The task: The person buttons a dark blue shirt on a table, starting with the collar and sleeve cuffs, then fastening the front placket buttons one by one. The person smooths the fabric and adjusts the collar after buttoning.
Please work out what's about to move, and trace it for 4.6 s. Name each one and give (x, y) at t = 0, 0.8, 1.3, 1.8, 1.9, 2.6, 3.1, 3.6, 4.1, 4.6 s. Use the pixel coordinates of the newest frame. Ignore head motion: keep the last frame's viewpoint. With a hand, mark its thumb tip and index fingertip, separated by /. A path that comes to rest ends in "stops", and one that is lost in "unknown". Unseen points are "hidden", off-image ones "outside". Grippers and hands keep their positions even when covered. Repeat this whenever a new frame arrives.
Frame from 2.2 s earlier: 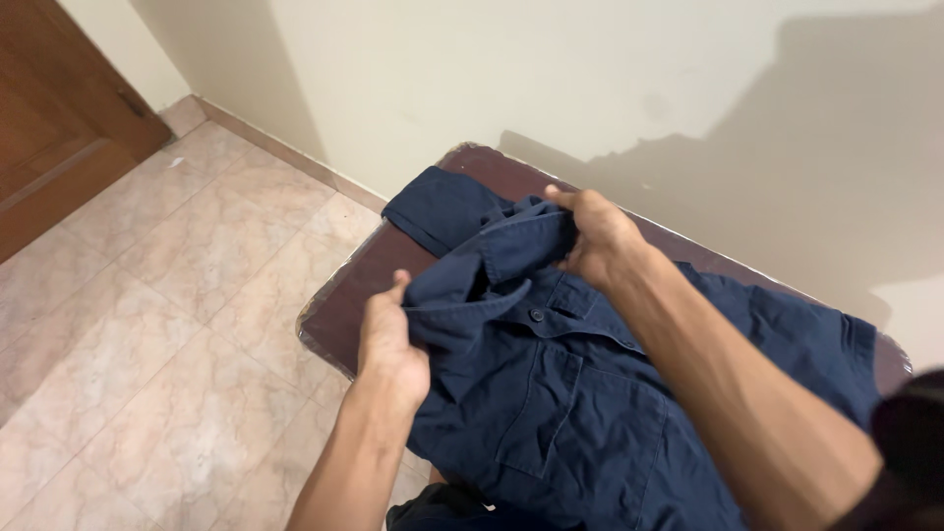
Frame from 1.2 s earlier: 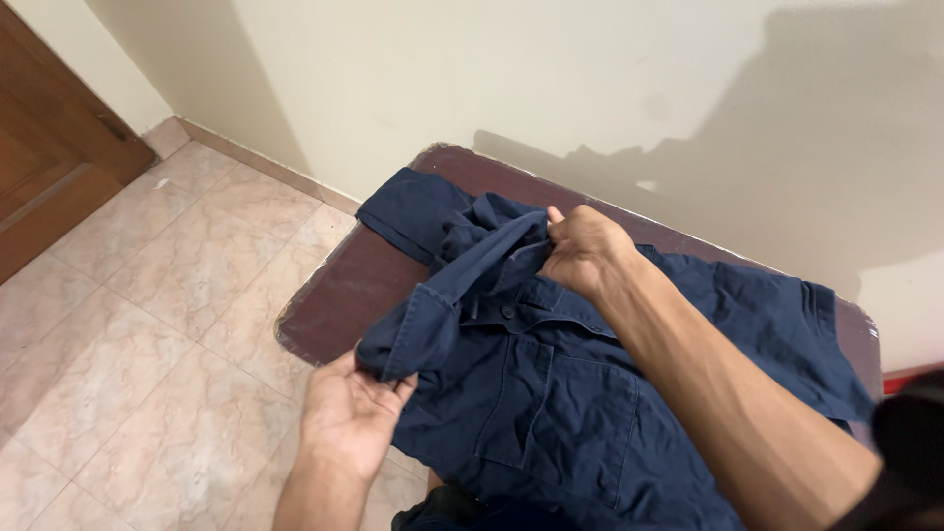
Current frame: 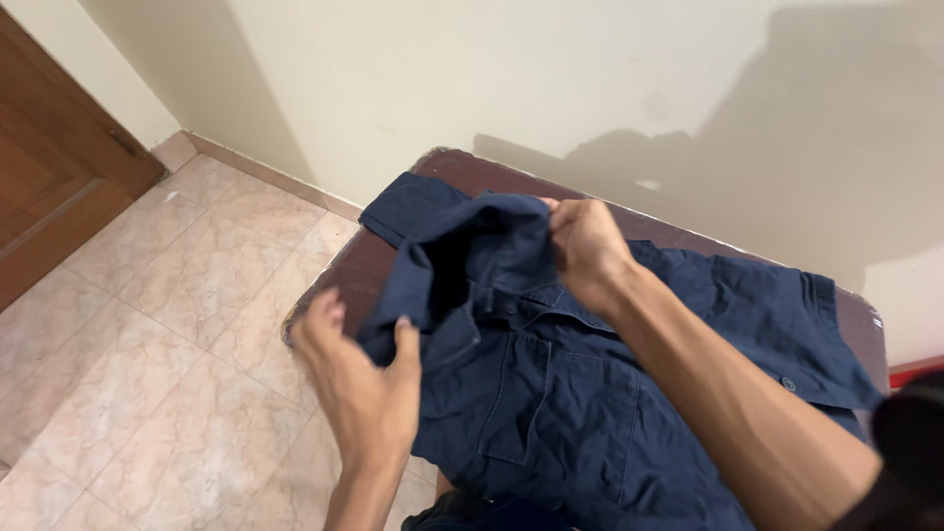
dark blue button-up shirt: (597, 361) (606, 358) (600, 358) (616, 337) (605, 343) (639, 344) (625, 356) (625, 346) (625, 345) (624, 354)
left hand: (412, 324)/(342, 295) (430, 243)/(439, 245) (430, 245)/(455, 279) (373, 279)/(409, 294) (362, 270)/(406, 279) (332, 248)/(376, 257) (383, 216)/(381, 258) (376, 212)/(417, 221) (437, 245)/(473, 258) (471, 308)/(455, 333)
right hand: (555, 222)/(515, 207) (507, 243)/(491, 195) (510, 211)/(500, 200) (431, 361)/(443, 313) (431, 385)/(441, 319) (511, 326)/(509, 305) (503, 391)/(494, 383) (475, 291)/(475, 284) (472, 202)/(476, 251) (491, 198)/(496, 260)

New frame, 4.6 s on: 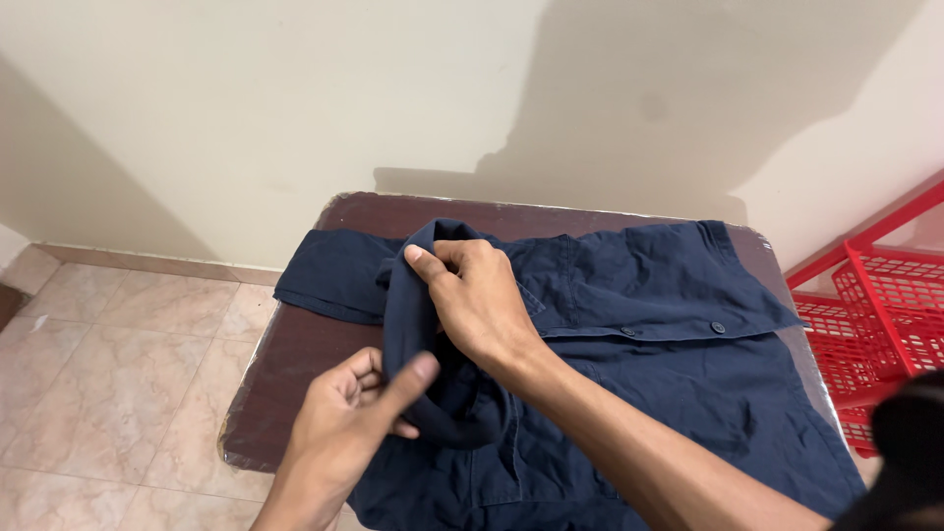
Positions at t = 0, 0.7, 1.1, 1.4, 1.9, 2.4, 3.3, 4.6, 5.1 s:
dark blue button-up shirt: (583, 354) (581, 346) (581, 348) (581, 341) (557, 350) (553, 353) (547, 325) (546, 342) (546, 361)
left hand: (429, 358)/(420, 386) (375, 363)/(414, 350) (445, 422)/(444, 358) (428, 421)/(438, 373) (358, 352)/(367, 384) (316, 297)/(315, 311) (342, 344)/(292, 339) (308, 333)/(296, 299) (294, 345)/(272, 335)
right hand: (414, 246)/(438, 304) (420, 222)/(414, 270) (415, 219)/(409, 263) (377, 278)/(392, 287) (413, 239)/(425, 233) (397, 286)/(375, 293) (387, 281)/(389, 239) (352, 449)/(310, 324) (352, 267)/(345, 278)

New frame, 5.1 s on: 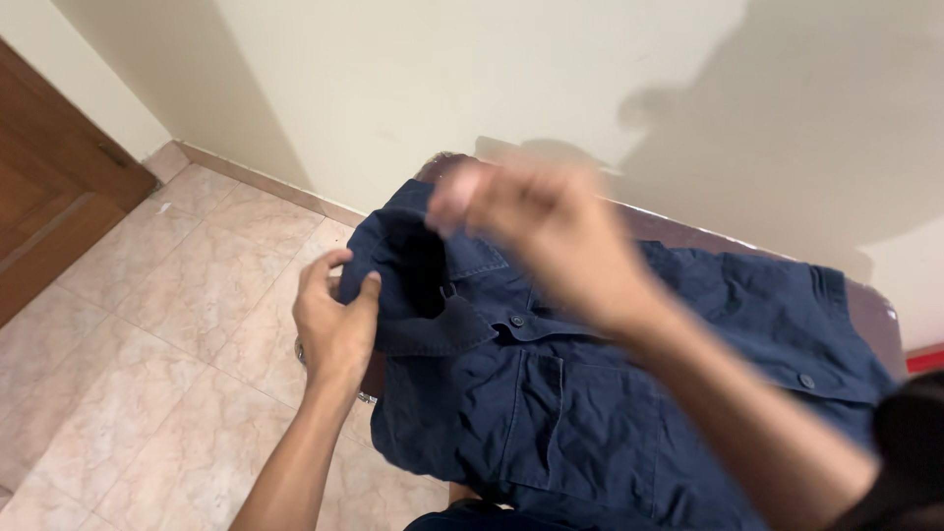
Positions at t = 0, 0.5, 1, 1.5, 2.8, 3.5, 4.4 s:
dark blue button-up shirt: (605, 369) (589, 357) (592, 374) (637, 381) (636, 387) (646, 390) (678, 417)
left hand: (368, 277)/(351, 263) (433, 337)/(403, 315) (439, 297)/(419, 300) (644, 119)/(581, 154) (423, 377)/(411, 370) (577, 313)/(572, 300) outside
right hand: (452, 214)/(441, 224) (479, 167)/(477, 178) (578, 197)/(573, 205) (940, 268)/(889, 261) outside outside outside

